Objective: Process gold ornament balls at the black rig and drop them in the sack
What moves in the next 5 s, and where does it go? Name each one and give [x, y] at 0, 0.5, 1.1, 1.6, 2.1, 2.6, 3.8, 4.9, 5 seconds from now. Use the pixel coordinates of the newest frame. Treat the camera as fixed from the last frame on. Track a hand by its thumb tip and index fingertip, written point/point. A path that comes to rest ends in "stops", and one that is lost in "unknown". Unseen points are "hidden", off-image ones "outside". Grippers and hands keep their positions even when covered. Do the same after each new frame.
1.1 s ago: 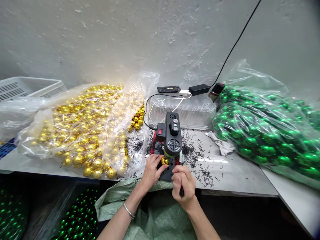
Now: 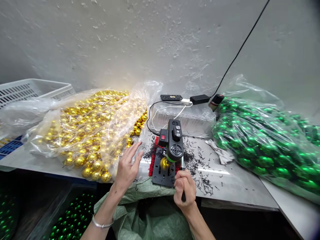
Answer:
black-handled press lever: [183, 191] [183, 191] [183, 192] [186, 191] [197, 182] [195, 185] [193, 187] stops
gold ornament ball: [165, 163] [165, 163] [165, 163] [167, 164] [164, 165] [147, 168] hidden hidden hidden
left hand: [142, 154]/[143, 143] [164, 143]/[169, 136] [163, 144]/[168, 135] [172, 169]/[166, 156] [168, 169]/[166, 161] [146, 164]/[150, 165] [163, 163]/[163, 160] [151, 164]/[154, 162] [153, 163]/[155, 164]
right hand: [180, 181]/[175, 188] [180, 181]/[175, 188] [180, 181]/[175, 187] [182, 180]/[177, 188] [188, 168]/[184, 181] [187, 168]/[183, 182] [186, 172]/[182, 183] stops

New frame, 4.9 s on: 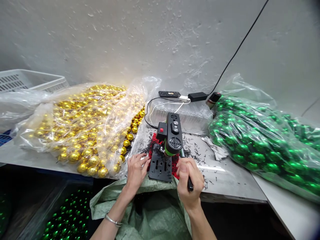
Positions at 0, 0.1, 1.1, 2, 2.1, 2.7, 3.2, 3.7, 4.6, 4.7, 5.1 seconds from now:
black-handled press lever: [189, 181] [189, 181] [188, 180] [189, 181] [188, 181] [187, 180] [187, 181] [187, 181] [186, 184] [183, 184] [178, 185]
gold ornament ball: hidden hidden hidden hidden hidden hidden [134, 126] [147, 156] [163, 162] stops
left hand: [148, 160]/[151, 158] [150, 159]/[152, 159] [161, 134]/[163, 130] [156, 135]/[157, 127] [148, 135]/[151, 127] [133, 131]/[136, 128] [137, 128]/[137, 123] [148, 155]/[149, 150] [165, 166]/[163, 158] stops
right hand: [182, 166]/[178, 177] [182, 166]/[179, 177] [183, 166]/[178, 176] [182, 167]/[178, 175] [182, 167]/[178, 176] [181, 167]/[177, 177] [182, 167]/[177, 178] [180, 168]/[176, 177] [179, 172]/[175, 180] [178, 173]/[174, 180] [176, 176]/[170, 181]

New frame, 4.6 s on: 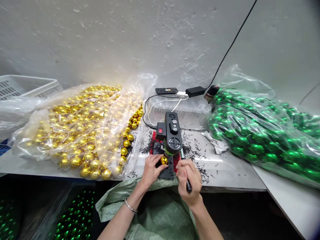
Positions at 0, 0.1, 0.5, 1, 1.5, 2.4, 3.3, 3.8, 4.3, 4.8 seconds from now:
black-handled press lever: [187, 182] [185, 182] [180, 182] [190, 177] [189, 178] [187, 180] [190, 178] [189, 181] [181, 182] [178, 181]
gold ornament ball: hidden hidden hidden hidden hidden [157, 160] [163, 160] stops
left hand: [167, 164]/[164, 156] [167, 164]/[164, 155] [166, 164]/[165, 156] [166, 164]/[164, 156] [138, 136]/[140, 131] [159, 159]/[158, 153] [164, 163]/[163, 155] stops
right hand: [180, 170]/[177, 179] [179, 171]/[175, 179] [177, 174]/[172, 178] [184, 166]/[179, 176] [183, 165]/[179, 176] [183, 168]/[178, 177] [185, 164]/[180, 174] [183, 167]/[178, 177] [178, 174]/[172, 179] [176, 174]/[172, 179]

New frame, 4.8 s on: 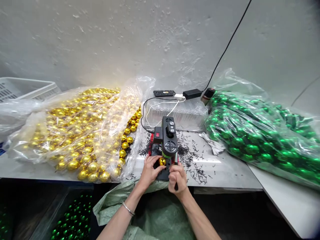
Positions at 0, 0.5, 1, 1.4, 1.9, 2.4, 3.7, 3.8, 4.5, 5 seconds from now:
black-handled press lever: [176, 182] [186, 178] [186, 179] [187, 180] [186, 181] [182, 183] [188, 178] [186, 178] stops
gold ornament ball: [162, 161] [163, 200] hidden hidden hidden hidden hidden hidden hidden hidden
gold ornament ball: hidden hidden [130, 140] [154, 159] [161, 161] [162, 160] [162, 197] [157, 215] hidden hidden
gold ornament ball: hidden hidden hidden hidden hidden hidden hidden hidden [147, 160] [159, 163]
left hand: [164, 164]/[162, 157] [146, 161]/[145, 151] [134, 138]/[134, 134] [156, 159]/[154, 154] [164, 165]/[162, 157] [165, 165]/[163, 157] [158, 175]/[149, 155] [140, 155]/[136, 145] [151, 158]/[150, 151] [160, 164]/[159, 156]
right hand: [174, 175]/[170, 180] [180, 165]/[177, 176] [180, 166]/[176, 177] [180, 166]/[176, 176] [179, 168]/[175, 177] [177, 173]/[172, 179] [181, 164]/[177, 174] [180, 165]/[176, 175] [180, 167]/[175, 176] [178, 168]/[174, 176]

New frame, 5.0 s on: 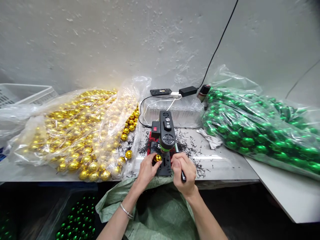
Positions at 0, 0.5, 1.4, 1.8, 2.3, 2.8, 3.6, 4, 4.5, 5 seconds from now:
gold ornament ball: [158, 159] [162, 158] [161, 158] [156, 208] hidden hidden hidden hidden hidden hidden
gold ornament ball: [129, 155] [129, 155] [129, 155] [129, 155] [134, 150] [137, 151] [161, 158] [162, 158] [161, 159] [157, 214]
left hand: [160, 161]/[158, 154] [163, 161]/[163, 155] [164, 161]/[162, 154] [147, 170]/[144, 156] [136, 153]/[137, 147] [139, 149]/[140, 145] [164, 162]/[162, 155] [164, 162]/[162, 155] [164, 161]/[162, 154] [138, 150]/[139, 142]
right hand: [176, 162]/[172, 170] [176, 163]/[172, 170] [177, 163]/[173, 171] [177, 160]/[174, 170] [177, 161]/[173, 171] [178, 157]/[176, 168] [177, 161]/[174, 170] [173, 169]/[169, 173] [175, 165]/[171, 172] [177, 160]/[173, 169]

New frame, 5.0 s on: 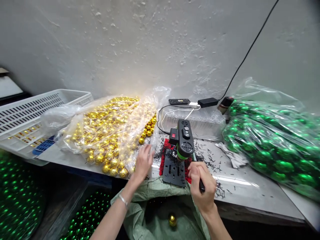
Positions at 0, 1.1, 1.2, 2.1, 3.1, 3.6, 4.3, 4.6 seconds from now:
black-handled press lever: [200, 182] [199, 184] [200, 184] [195, 188] [201, 185] [199, 185] [196, 174] [194, 170]
gold ornament ball: hidden [169, 166] [171, 167] [176, 165] [167, 168] [157, 172] outside [5, 120]
left hand: [153, 154]/[154, 147] [173, 170]/[171, 162] [174, 171]/[171, 163] [177, 170]/[176, 163] [170, 173]/[167, 167] [158, 173]/[160, 171] outside/[17, 108] [63, 118]/[72, 120]
right hand: [194, 170]/[189, 178] [193, 171]/[189, 179] [193, 172]/[189, 179] [190, 178]/[186, 183] [195, 173]/[191, 181] [194, 173]/[189, 182] unknown

